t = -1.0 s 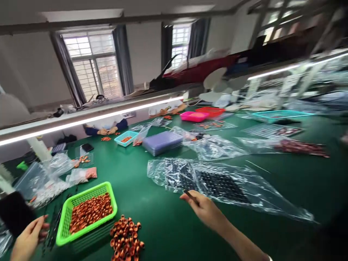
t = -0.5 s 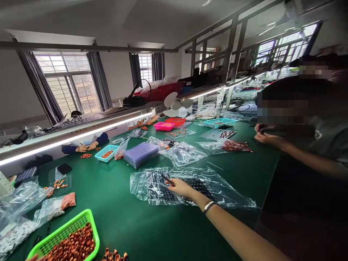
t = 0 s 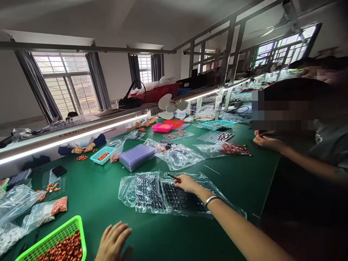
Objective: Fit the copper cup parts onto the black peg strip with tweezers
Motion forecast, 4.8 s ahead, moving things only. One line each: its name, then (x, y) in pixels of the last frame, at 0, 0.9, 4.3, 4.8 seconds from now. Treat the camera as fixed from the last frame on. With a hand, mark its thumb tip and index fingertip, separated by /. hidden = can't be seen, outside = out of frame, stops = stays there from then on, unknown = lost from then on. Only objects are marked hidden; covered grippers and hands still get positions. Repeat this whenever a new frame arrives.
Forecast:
clear bag of black peg strips: (171, 195) (167, 194) (185, 206) (185, 206)
left hand: (126, 244)/(134, 232) (144, 219)/(144, 203) unknown

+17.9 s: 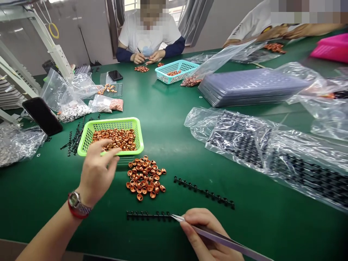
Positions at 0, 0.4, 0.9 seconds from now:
left hand: (118, 157)/(123, 154) (137, 197)/(142, 203) (151, 218)/(161, 219)

